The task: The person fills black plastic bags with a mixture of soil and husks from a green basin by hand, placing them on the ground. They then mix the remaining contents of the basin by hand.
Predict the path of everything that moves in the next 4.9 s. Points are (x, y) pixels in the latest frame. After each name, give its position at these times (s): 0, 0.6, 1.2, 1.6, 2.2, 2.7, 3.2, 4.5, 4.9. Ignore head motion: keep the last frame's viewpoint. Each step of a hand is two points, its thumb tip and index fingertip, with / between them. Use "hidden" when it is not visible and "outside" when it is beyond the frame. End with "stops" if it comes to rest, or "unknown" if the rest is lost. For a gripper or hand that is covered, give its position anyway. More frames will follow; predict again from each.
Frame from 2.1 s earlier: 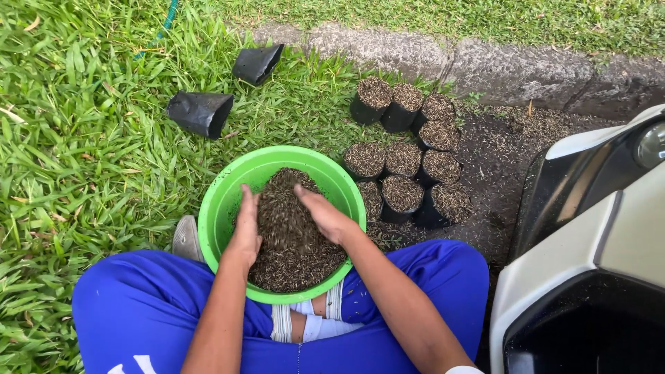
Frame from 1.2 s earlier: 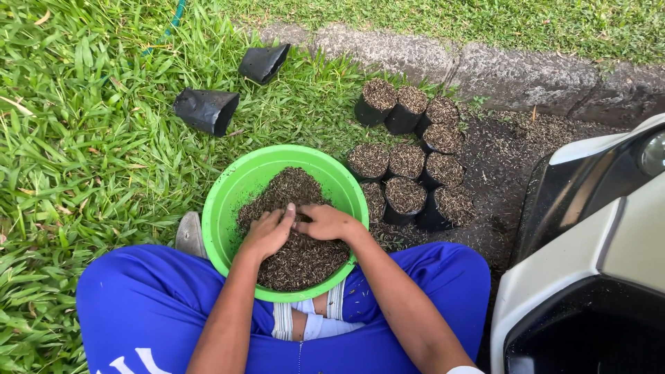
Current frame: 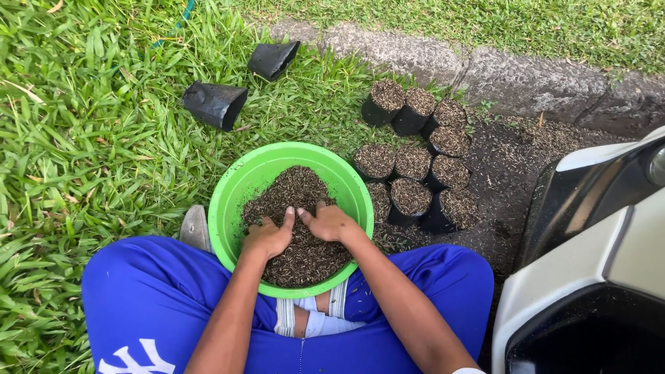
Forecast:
left hand: (289, 209)/(263, 215) (279, 199)/(260, 203) (281, 205)/(255, 209) (284, 206)/(262, 215) (241, 181)/(261, 189) (277, 195)/(270, 202) (282, 199)/(265, 206) (263, 175)/(269, 180) (293, 206)/(267, 214)
right hand: (299, 210)/(323, 206) (301, 280)/(293, 217) (311, 241)/(304, 193) (294, 213)/(313, 196) (316, 183)/(316, 185) (305, 193)/(307, 198) (302, 198)/(317, 189) (312, 179)/(299, 192) (304, 214)/(332, 206)

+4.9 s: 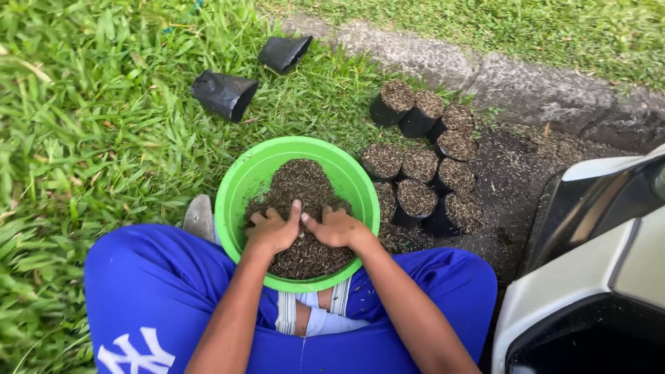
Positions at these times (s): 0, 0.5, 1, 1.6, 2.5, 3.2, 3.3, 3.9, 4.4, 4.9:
soil and husk mixture: (301, 218) (297, 222) (297, 221) (286, 219) (299, 222) stops
left hand: (294, 202)/(267, 209) (260, 183)/(266, 191) (282, 189)/(268, 202) (299, 233)/(274, 201) (295, 201)/(274, 212) (262, 188)/(246, 198) (274, 190)/(259, 202) (263, 183)/(270, 189) (292, 195)/(280, 198) (273, 189)/(255, 187)
right hand: (306, 212)/(333, 205) (316, 185)/(316, 190) (306, 194)/(316, 198) (301, 272)/(295, 217) (309, 200)/(330, 195) (314, 191)/(327, 194) (307, 201)/(329, 200) (328, 178)/(328, 182) (304, 197)/(316, 189) (300, 196)/(312, 177)

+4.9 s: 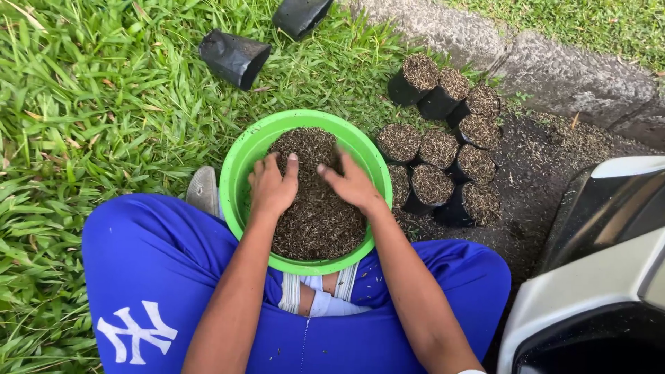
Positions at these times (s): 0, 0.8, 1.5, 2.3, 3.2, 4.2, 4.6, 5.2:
left hand: (293, 158)/(273, 154) (308, 196)/(287, 183) (307, 181)/(278, 188) (309, 161)/(280, 156) (305, 177)/(278, 169) (295, 157)/(298, 166) (281, 153)/(284, 161) (274, 147)/(291, 158)
right hand: (320, 168)/(334, 150) (305, 188)/(310, 186) (316, 180)/(343, 176) (322, 162)/(338, 143) (317, 182)/(335, 162) (325, 167)/(335, 165) (334, 161)/(332, 164) (338, 156)/(337, 158)

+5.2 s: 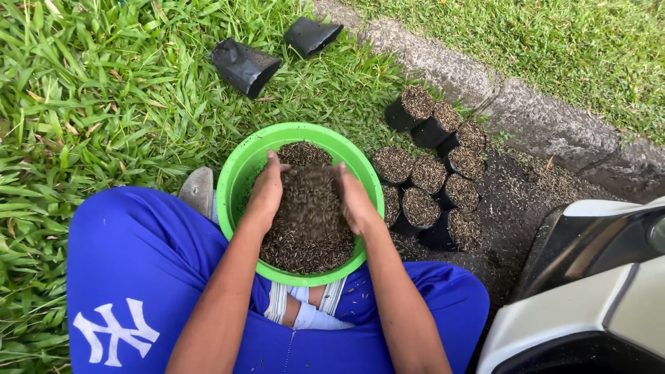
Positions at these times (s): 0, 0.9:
left hand: (274, 151)/(287, 164) (291, 164)/(288, 171)

